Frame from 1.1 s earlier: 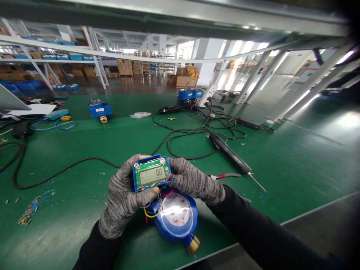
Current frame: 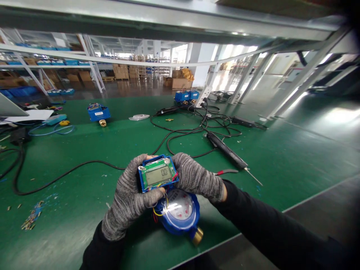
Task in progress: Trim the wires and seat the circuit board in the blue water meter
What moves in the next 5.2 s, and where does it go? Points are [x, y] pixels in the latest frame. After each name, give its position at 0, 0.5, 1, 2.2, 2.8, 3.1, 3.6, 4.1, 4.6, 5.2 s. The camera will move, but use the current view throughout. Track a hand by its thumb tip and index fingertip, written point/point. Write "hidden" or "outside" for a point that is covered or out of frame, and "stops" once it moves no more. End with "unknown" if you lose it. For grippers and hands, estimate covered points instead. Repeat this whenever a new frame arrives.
LCD circuit board in blue holder: [159, 174] [158, 172] [160, 174] [160, 176] [160, 175] [160, 174] [155, 163] [162, 167] [164, 169] [167, 171]
blue water meter: [178, 208] [178, 208] [178, 208] [178, 208] [178, 208] [178, 208] [178, 208] [183, 212] [186, 217] [185, 216]
left hand: [163, 191]/[150, 159] [163, 190]/[149, 160] [167, 189]/[152, 161] [168, 186]/[150, 162] [166, 186]/[152, 162] [165, 184]/[155, 164] [129, 168]/[130, 154] [170, 179]/[165, 159] [174, 191]/[172, 171] [153, 181]/[153, 185]
right hand: [160, 181]/[166, 178] [153, 181]/[160, 178] [200, 183]/[195, 171] [184, 180]/[177, 169] [177, 174]/[172, 172] [176, 174]/[168, 172] [167, 167]/[159, 163] [175, 171]/[167, 166] [176, 172]/[165, 167] [182, 172]/[166, 166]

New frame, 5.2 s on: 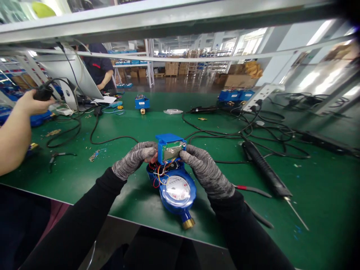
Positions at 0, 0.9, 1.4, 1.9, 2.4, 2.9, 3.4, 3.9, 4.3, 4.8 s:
LCD circuit board in blue holder: [170, 149] [193, 150] [192, 149] [191, 151] [192, 152] stops
blue water meter: [175, 188] [181, 183] [184, 185] stops
left hand: [158, 152]/[159, 158] [185, 148]/[182, 155] [188, 154]/[179, 162] [188, 159]/[173, 165] [184, 154]/[177, 161] [194, 164]/[182, 133] [193, 164]/[189, 141] [192, 165]/[189, 141] [193, 166]/[189, 141] [185, 164]/[182, 139]
right hand: [181, 153]/[172, 146] [202, 154]/[191, 149] [200, 157]/[190, 149] [198, 158]/[190, 151] [200, 157]/[191, 149] [199, 156]/[199, 164] [201, 156]/[201, 164] [202, 157]/[202, 164] [204, 156]/[200, 161] [203, 156]/[196, 154]

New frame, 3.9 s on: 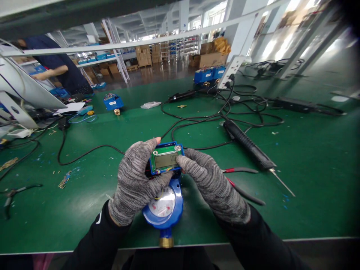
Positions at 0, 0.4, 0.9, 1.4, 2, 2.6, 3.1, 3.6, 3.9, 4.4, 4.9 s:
LCD circuit board in blue holder: [166, 159] [167, 158] [168, 156] [168, 153] stops
left hand: [170, 169]/[160, 142] [171, 169]/[160, 142] [162, 170]/[150, 141] [146, 189]/[147, 180] [158, 171]/[154, 163] [137, 174]/[138, 171] [130, 186]/[143, 180] [134, 184]/[143, 187] [154, 184]/[143, 191] [153, 169]/[156, 169] [148, 172]/[151, 169]
right hand: [178, 158]/[180, 165] [179, 157]/[178, 162] [178, 156]/[172, 154] [179, 152]/[168, 152] [179, 152]/[170, 147] [178, 152]/[166, 149] [179, 152]/[168, 148] [181, 154]/[172, 150] [179, 153]/[169, 152] [179, 153]/[169, 148] [180, 154]/[172, 149]

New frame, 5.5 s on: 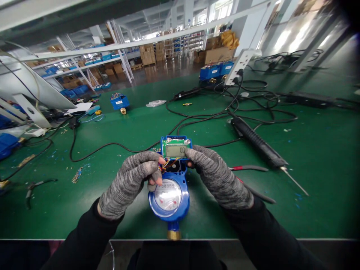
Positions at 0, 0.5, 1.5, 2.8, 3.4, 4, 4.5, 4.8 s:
LCD circuit board in blue holder: [176, 149] [176, 149] [176, 150] [184, 161] [180, 159] [169, 160] stops
left hand: [158, 163]/[164, 163] [151, 170]/[155, 166] [161, 170]/[165, 165] [166, 167]/[163, 156] [169, 169]/[164, 155] [169, 176]/[162, 147] [167, 169]/[161, 146] [169, 168]/[164, 146]
right hand: [187, 155]/[181, 150] [186, 156]/[177, 148] [185, 150]/[175, 147] [199, 175]/[196, 163] [191, 167]/[191, 163] [176, 162]/[184, 171] [173, 155]/[188, 171] [174, 156]/[188, 172]

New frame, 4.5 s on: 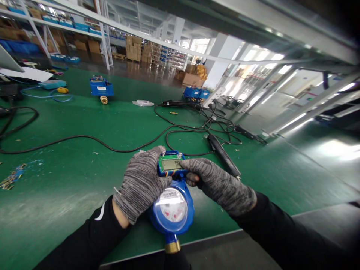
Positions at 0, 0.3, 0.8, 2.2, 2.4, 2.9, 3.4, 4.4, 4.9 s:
left hand: [165, 174]/[161, 150] [167, 173]/[163, 150] [169, 182]/[161, 143] [178, 178]/[170, 153] [178, 177]/[170, 153] [179, 178]/[171, 153] [179, 178]/[170, 153] [179, 178]/[172, 154] [181, 180]/[173, 155]
right hand: [182, 162]/[191, 178] [183, 162]/[191, 178] [185, 163]/[191, 180] [185, 164]/[189, 180] [183, 165]/[185, 164] [182, 177]/[182, 175] [182, 175]/[181, 174] [181, 174]/[180, 172] [180, 175]/[178, 173]

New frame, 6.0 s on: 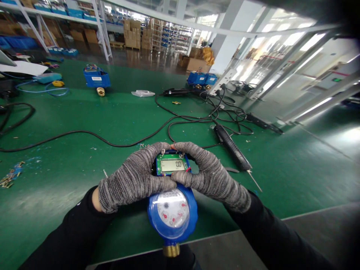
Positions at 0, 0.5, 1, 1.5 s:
left hand: [179, 183]/[177, 149] [151, 184]/[156, 160] [159, 183]/[175, 169] [156, 184]/[175, 169]
right hand: [172, 177]/[173, 147] [173, 178]/[175, 152] [199, 159]/[187, 147] [227, 154]/[234, 143]

